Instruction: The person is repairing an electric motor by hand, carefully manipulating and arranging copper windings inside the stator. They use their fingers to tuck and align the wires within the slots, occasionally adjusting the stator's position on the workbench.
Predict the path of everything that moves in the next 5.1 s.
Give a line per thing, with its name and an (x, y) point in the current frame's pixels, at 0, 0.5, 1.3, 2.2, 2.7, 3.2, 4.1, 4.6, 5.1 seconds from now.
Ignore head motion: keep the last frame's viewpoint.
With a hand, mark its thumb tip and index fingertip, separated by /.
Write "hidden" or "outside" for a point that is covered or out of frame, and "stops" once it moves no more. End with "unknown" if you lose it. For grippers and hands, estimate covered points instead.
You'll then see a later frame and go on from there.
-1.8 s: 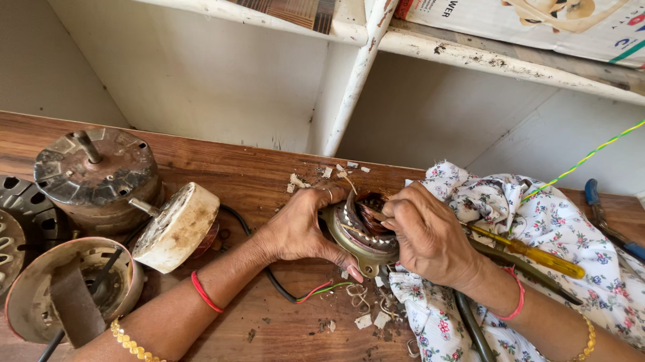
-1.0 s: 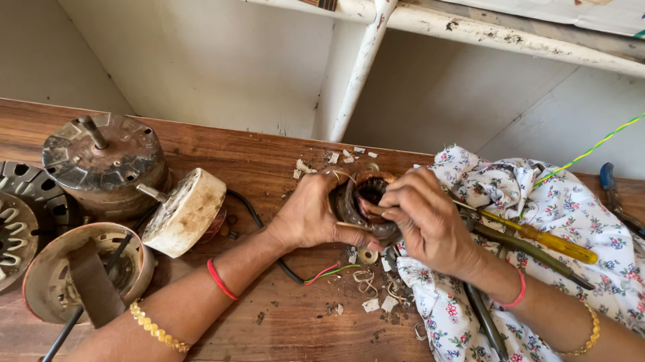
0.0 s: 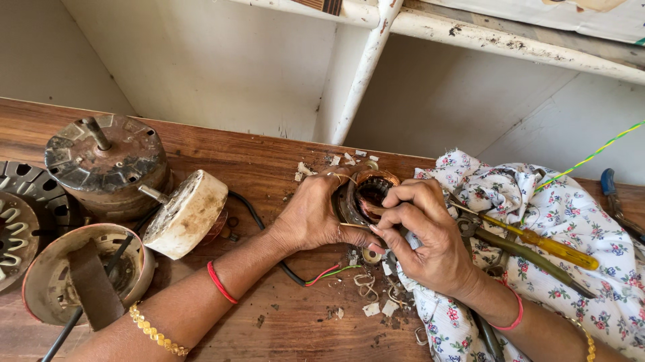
left hand: (378, 254)/(368, 184) (376, 250)/(366, 183) (378, 254)/(366, 168) (370, 243)/(367, 171) (376, 248)/(367, 167) (378, 254)/(369, 182) (371, 255)/(369, 190) (365, 212)/(364, 174) (362, 226)/(366, 181)
right hand: (379, 230)/(388, 225) (374, 223)/(382, 217) (394, 220)/(398, 220) (373, 226)/(385, 206) (382, 230)/(387, 208) (382, 220)/(375, 202) (385, 214)/(380, 202) (392, 225)/(382, 206) (391, 228)/(384, 206)

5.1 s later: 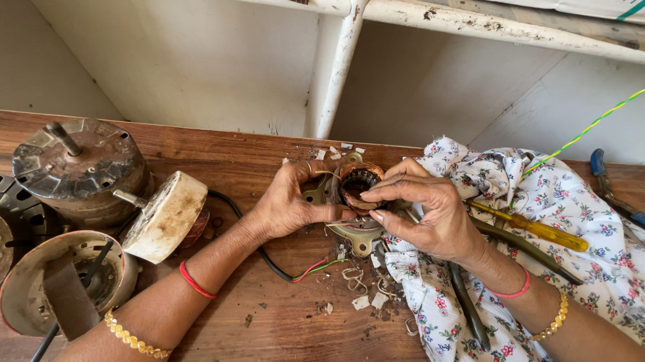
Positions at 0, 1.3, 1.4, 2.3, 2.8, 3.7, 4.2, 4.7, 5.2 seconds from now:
left hand: (347, 217)/(351, 172) (352, 217)/(348, 188) (355, 220)/(351, 183) (354, 224)/(353, 169) (352, 220)/(348, 164) (361, 215)/(365, 200) (356, 214)/(363, 199) (355, 215)/(358, 204) (342, 222)/(357, 199)

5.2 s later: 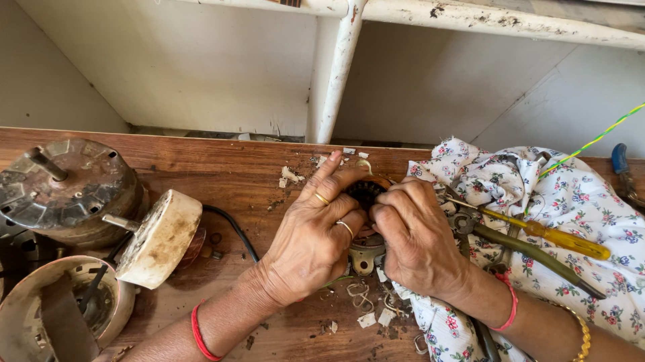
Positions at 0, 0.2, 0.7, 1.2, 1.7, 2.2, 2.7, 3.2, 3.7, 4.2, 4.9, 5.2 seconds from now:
left hand: (344, 239)/(360, 215) (346, 238)/(365, 217) (364, 232)/(366, 218) (369, 237)/(371, 212) (377, 230)/(375, 216) (378, 232)/(371, 217) (376, 236)/(366, 215) (376, 236)/(368, 217) (377, 232)/(369, 216) (376, 234)/(368, 216) (376, 235)/(368, 218) (381, 234)/(377, 216)
right hand: (385, 225)/(377, 213) (379, 219)/(380, 217) (401, 203)/(388, 206) (398, 222)/(382, 214) (391, 224)/(384, 218) (393, 222)/(383, 219) (386, 216)/(385, 215) (388, 212)/(391, 214) (391, 217)/(397, 211) (390, 220)/(391, 214) (402, 195)/(407, 191) (395, 221)/(394, 210)

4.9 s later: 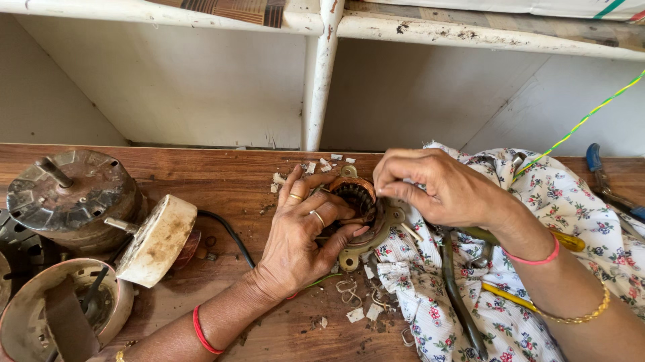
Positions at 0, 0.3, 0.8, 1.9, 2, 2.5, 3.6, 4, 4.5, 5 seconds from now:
left hand: (360, 231)/(352, 216) (364, 229)/(360, 213) (357, 225)/(363, 214) (342, 230)/(352, 208) (354, 221)/(353, 208) (352, 236)/(343, 212) (350, 233)/(345, 213) (342, 228)/(344, 218) (332, 225)/(347, 208) (342, 216)/(349, 210)
right hand: (382, 193)/(387, 190) (376, 217)/(375, 207) (375, 209)/(375, 203) (374, 221)/(378, 208) (372, 221)/(381, 211) (370, 225)/(382, 215) (365, 226)/(367, 212) (354, 227)/(358, 213) (358, 216)/(365, 211) (354, 210)/(363, 218)

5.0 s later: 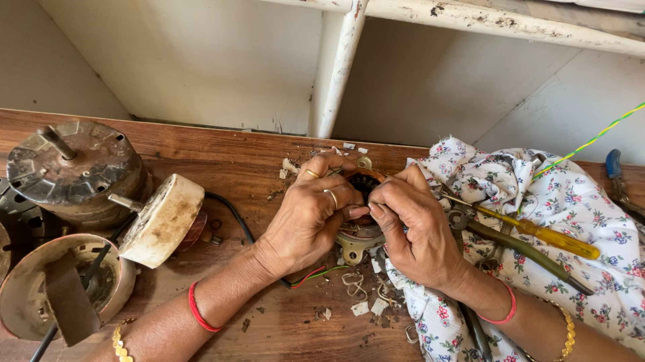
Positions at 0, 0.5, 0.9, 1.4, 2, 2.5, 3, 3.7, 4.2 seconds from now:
left hand: (353, 210)/(361, 204) (361, 213)/(358, 209) (345, 222)/(358, 211) (347, 219)/(358, 210) (343, 213)/(360, 213) (340, 218)/(363, 211) (341, 218)/(362, 210) (333, 210)/(358, 211) (332, 209)/(349, 206)
right hand: (367, 205)/(376, 213) (377, 207)/(379, 210) (377, 221)/(377, 209) stops

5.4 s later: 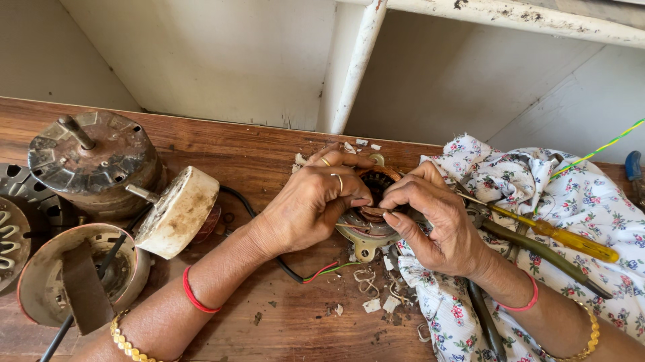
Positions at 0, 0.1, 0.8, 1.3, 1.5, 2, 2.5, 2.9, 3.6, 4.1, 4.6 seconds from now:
left hand: (345, 200)/(364, 201) (344, 204)/(366, 206) (353, 211)/(371, 205) (337, 207)/(370, 206) (339, 204)/(371, 205) (338, 204)/(367, 204) (368, 206)/(368, 205) (347, 211)/(370, 206) (360, 213)/(368, 211) (368, 204)/(370, 206) (363, 229)/(367, 210)

